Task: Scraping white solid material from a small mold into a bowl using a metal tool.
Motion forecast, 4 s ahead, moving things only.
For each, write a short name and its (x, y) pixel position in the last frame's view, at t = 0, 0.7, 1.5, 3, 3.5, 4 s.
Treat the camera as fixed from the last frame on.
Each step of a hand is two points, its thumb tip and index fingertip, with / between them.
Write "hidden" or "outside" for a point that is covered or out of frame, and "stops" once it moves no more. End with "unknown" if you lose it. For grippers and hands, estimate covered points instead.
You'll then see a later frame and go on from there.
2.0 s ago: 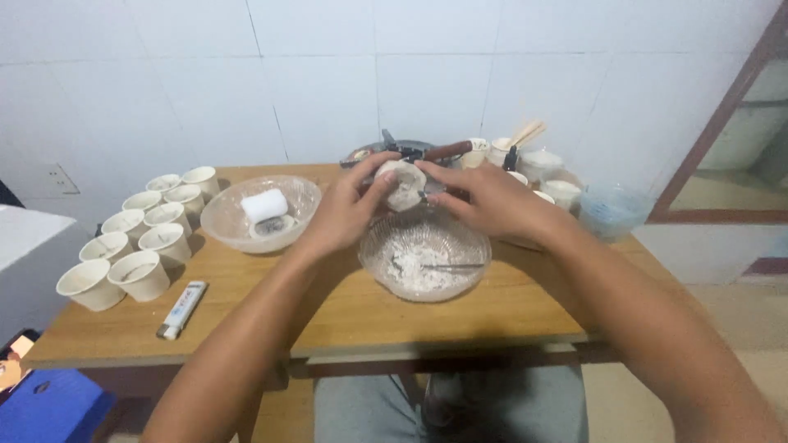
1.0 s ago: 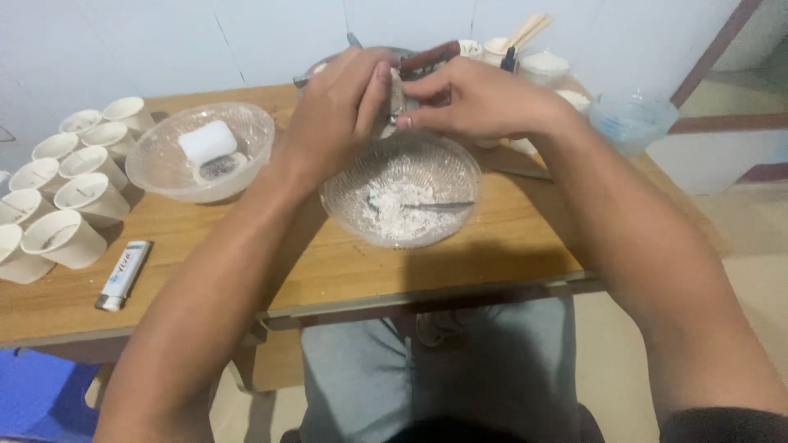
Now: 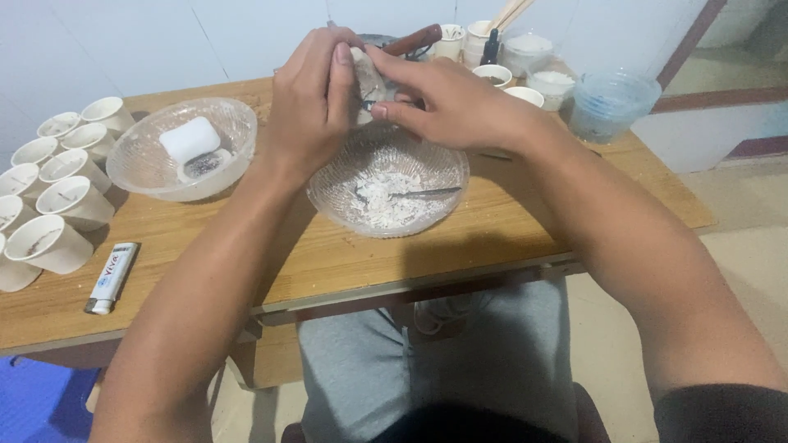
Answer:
small round whitish mold: (367, 84) (368, 92) (364, 62) (372, 61) stops
small metal scraping tool: (368, 105) (370, 100) (383, 70) stops
left hand: (340, 49)/(360, 49) (349, 54)/(366, 58) (374, 80)/(367, 30) (391, 105)/(374, 22) (392, 109)/(380, 29) (390, 108)/(376, 31)
right hand: (375, 112)/(357, 42) (377, 103)/(360, 65) (390, 74)/(368, 39) (396, 71)/(374, 19) (393, 83)/(376, 11) (393, 70)/(373, 17)

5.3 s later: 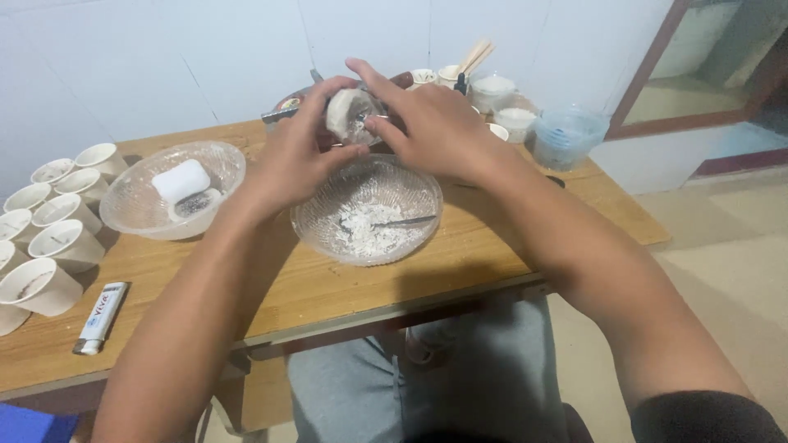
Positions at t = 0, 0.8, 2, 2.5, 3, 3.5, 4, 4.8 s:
small round whitish mold: (352, 116) (345, 119) (346, 115) (343, 123) (338, 128) (341, 119) stops
small metal scraping tool: (367, 118) hidden (359, 117) (354, 122) (352, 119) (351, 115) (354, 117) (360, 119)
left hand: (368, 152)/(358, 88) (361, 148)/(351, 70) (337, 101)/(354, 74) (334, 94)/(355, 113) (326, 84)/(360, 120) (326, 85)/(361, 106) (332, 90)/(361, 108) (331, 104)/(353, 83)
right hand: (370, 123)/(350, 61) (379, 134)/(341, 70) (362, 117)/(347, 53) (370, 120)/(332, 66) (379, 115)/(322, 73) (354, 113)/(344, 62) (357, 116)/(348, 68) (366, 111)/(354, 67)

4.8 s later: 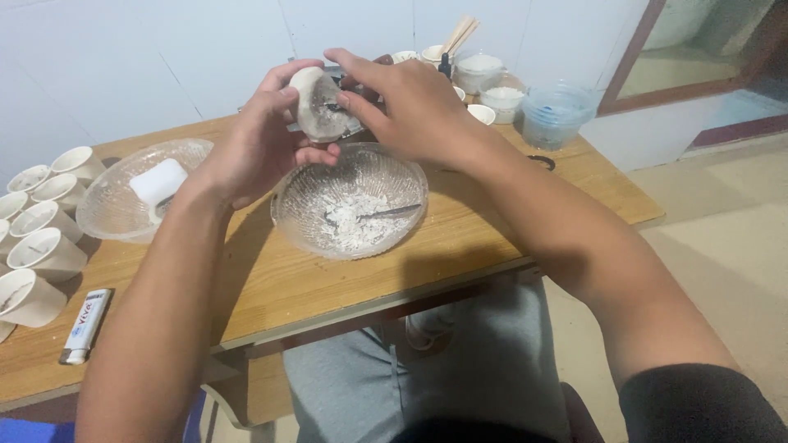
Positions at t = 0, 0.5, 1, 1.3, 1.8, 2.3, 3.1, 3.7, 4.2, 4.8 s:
left hand: (300, 93)/(324, 69) (310, 113)/(336, 77) (306, 110)/(333, 73) (308, 111)/(332, 75) (293, 91)/(322, 75) (285, 71)/(313, 70) (297, 76)/(322, 73) (296, 77)/(322, 82) (290, 79)/(317, 89) (282, 75)/(312, 84)
right hand: (340, 97)/(324, 51) (342, 101)/(328, 53) (340, 103)/(327, 52) (341, 101)/(331, 54) (343, 102)/(333, 73) (341, 113)/(320, 99) (337, 116)/(312, 78) (335, 113)/(316, 89) (337, 109)/(321, 92) (333, 111)/(321, 86)

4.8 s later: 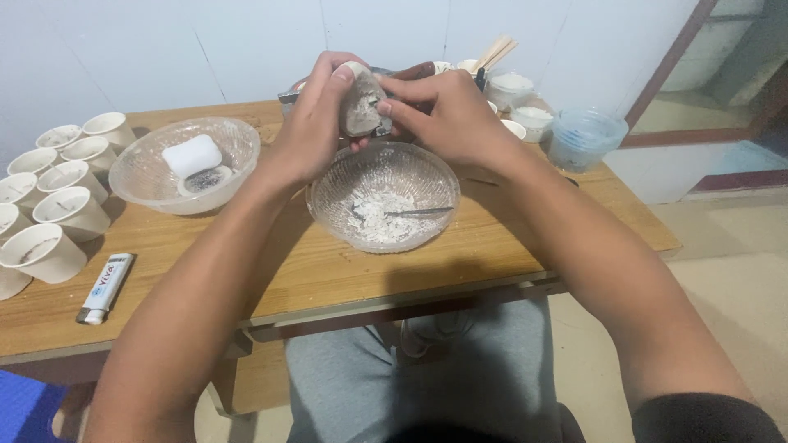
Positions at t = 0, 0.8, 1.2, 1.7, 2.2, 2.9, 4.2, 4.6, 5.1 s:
small metal scraping tool: (376, 103) (379, 100) (382, 108) (376, 101) (378, 115) (375, 103) (369, 100) (371, 98) (370, 89)
left hand: (345, 67)/(367, 80) (349, 68)/(372, 81) (352, 69)/(374, 79) (346, 65)/(369, 71) (357, 69)/(382, 74) (349, 65)/(374, 67) (337, 56)/(363, 58) (347, 61)/(368, 64) (339, 57)/(362, 65)
right hand: (382, 107)/(372, 82) (385, 103)/(366, 91) (384, 113)/(370, 83) (381, 108)/(363, 78) (379, 116)/(360, 91) (376, 105)/(363, 74) (382, 101)/(366, 52) (384, 100)/(366, 62) (385, 92)/(362, 64)

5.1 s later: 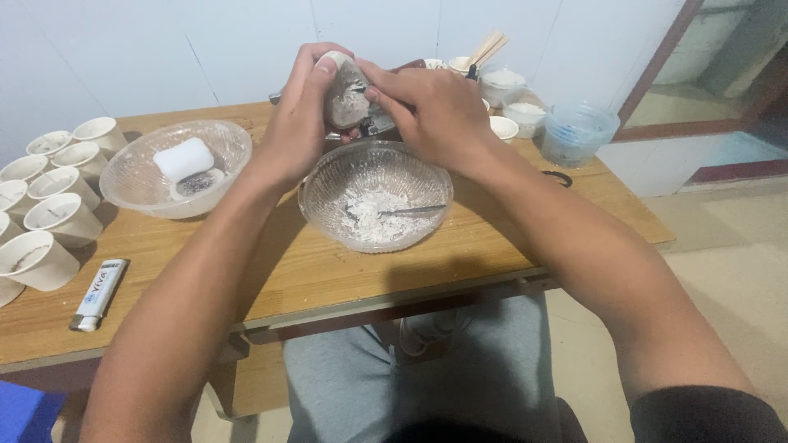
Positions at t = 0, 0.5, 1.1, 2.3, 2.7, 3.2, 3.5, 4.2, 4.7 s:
small round whitish mold: (346, 91) (347, 89) (344, 89) (340, 103) (338, 106) (343, 94) (348, 95) (346, 100) (345, 100)
small metal scraping tool: (361, 89) (365, 97) (363, 87) (355, 114) (357, 112) (362, 105) (361, 101) (361, 118) (362, 102)
left hand: (327, 57)/(351, 66) (328, 56)/(352, 59) (327, 56)/(352, 62) (315, 44)/(373, 94) (311, 46)/(365, 107) (328, 58)/(356, 82) (324, 52)/(364, 76) (325, 53)/(363, 89) (323, 54)/(364, 82)
right hand: (376, 92)/(352, 64) (373, 101)/(353, 56) (377, 92)/(351, 66) (370, 116)/(347, 62) (369, 112)/(348, 69) (372, 112)/(351, 48) (374, 101)/(354, 54) (369, 125)/(349, 56) (372, 105)/(353, 62)

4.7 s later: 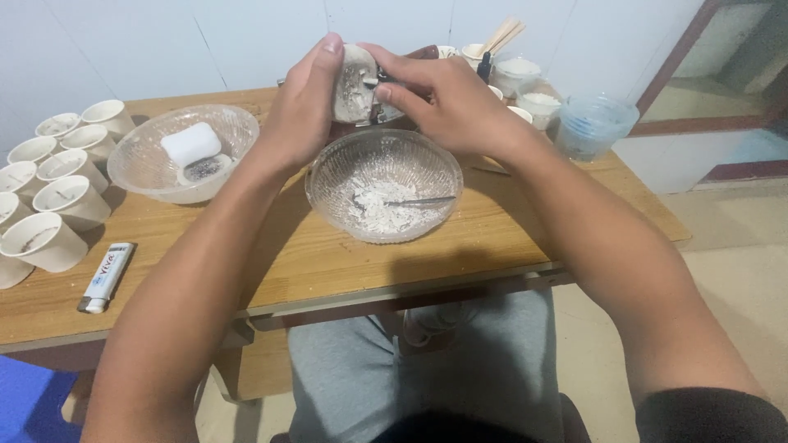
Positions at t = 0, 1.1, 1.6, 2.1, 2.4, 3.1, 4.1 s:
left hand: (333, 33)/(375, 66) (340, 41)/(367, 77) (336, 39)/(361, 80) (332, 38)/(375, 72) (327, 37)/(371, 73) (324, 33)/(370, 65) (324, 36)/(361, 79)

